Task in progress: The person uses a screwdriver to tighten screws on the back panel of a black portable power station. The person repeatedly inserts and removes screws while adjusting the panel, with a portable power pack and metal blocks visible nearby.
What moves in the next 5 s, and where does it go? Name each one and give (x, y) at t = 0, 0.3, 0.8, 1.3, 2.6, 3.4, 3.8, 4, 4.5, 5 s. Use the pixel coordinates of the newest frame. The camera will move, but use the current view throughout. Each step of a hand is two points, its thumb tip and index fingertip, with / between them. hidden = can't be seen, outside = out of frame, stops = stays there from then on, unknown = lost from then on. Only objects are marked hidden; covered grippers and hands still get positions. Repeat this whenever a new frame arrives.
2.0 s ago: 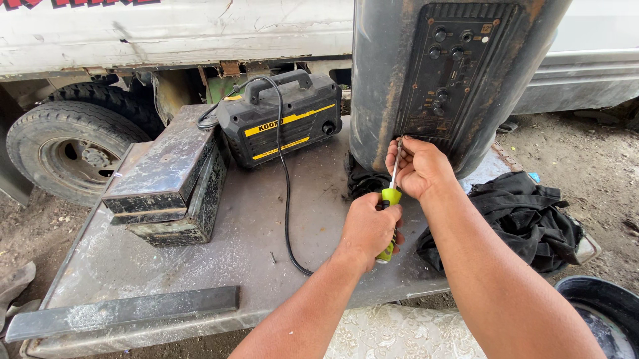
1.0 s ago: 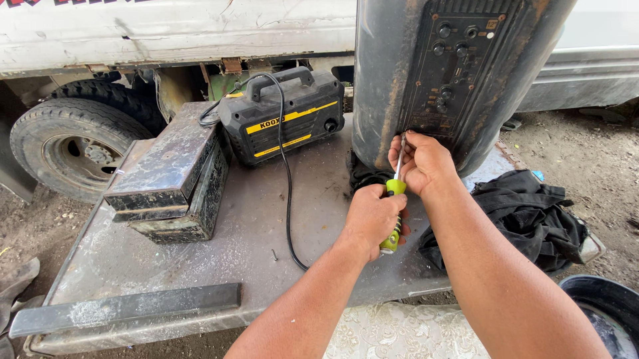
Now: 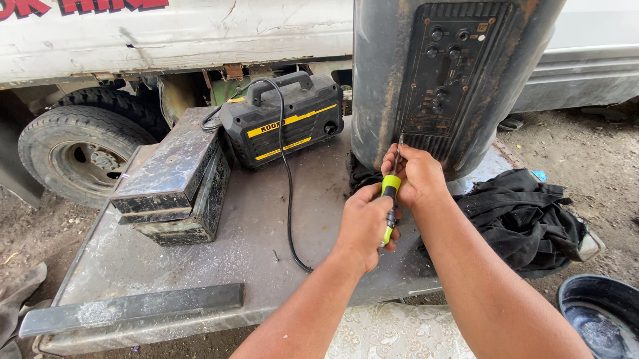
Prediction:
left hand: (389, 201)/(396, 192) (394, 201)/(382, 179) (396, 199)/(384, 190) (396, 201)/(387, 205) (400, 199)/(380, 195) (380, 196)/(373, 193) (383, 198)/(391, 208) (398, 204)/(381, 193) stops
right hand: (402, 143)/(395, 145) (394, 146)/(387, 151) (398, 148)/(386, 151) (397, 147)/(384, 151) (391, 147)/(380, 155) (393, 145)/(378, 156) (392, 142)/(378, 153) (386, 148)/(380, 164) (388, 153)/(380, 169) (392, 144)/(380, 153)

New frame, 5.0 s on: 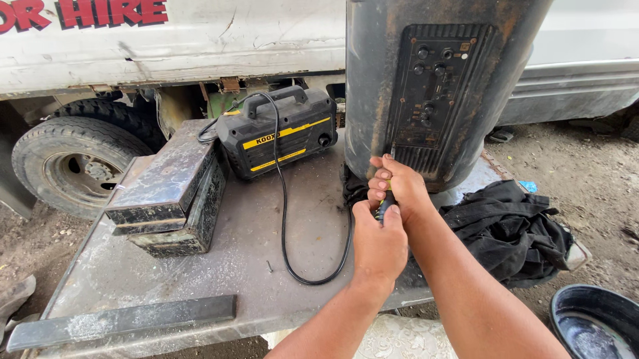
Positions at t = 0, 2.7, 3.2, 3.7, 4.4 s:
green and black screwdriver: (384, 199) (377, 192) (382, 190) (380, 190) (369, 188)
left hand: (393, 204)/(380, 200) (371, 193)/(377, 202) (376, 195)/(381, 202) (378, 202)/(380, 206) (367, 209)/(373, 200)

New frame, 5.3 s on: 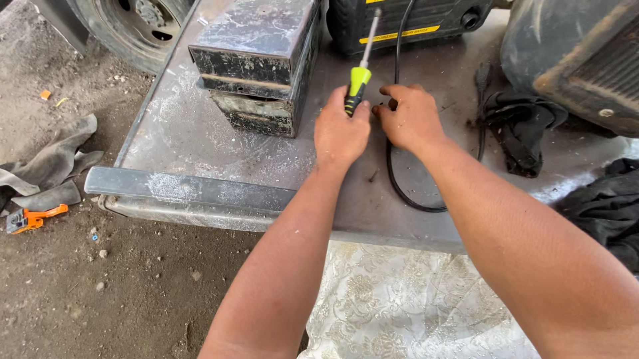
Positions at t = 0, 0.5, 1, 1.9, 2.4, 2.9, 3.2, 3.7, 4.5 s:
green and black screwdriver: (359, 77) (359, 79) (443, 43) hidden hidden outside outside outside outside
left hand: (365, 105)/(352, 91) (362, 105)/(349, 92) (457, 86)/(444, 81) unknown
right hand: (380, 109)/(384, 91) (386, 106)/(383, 104) (633, 81)/(633, 66) outside outside outside outside outside outside

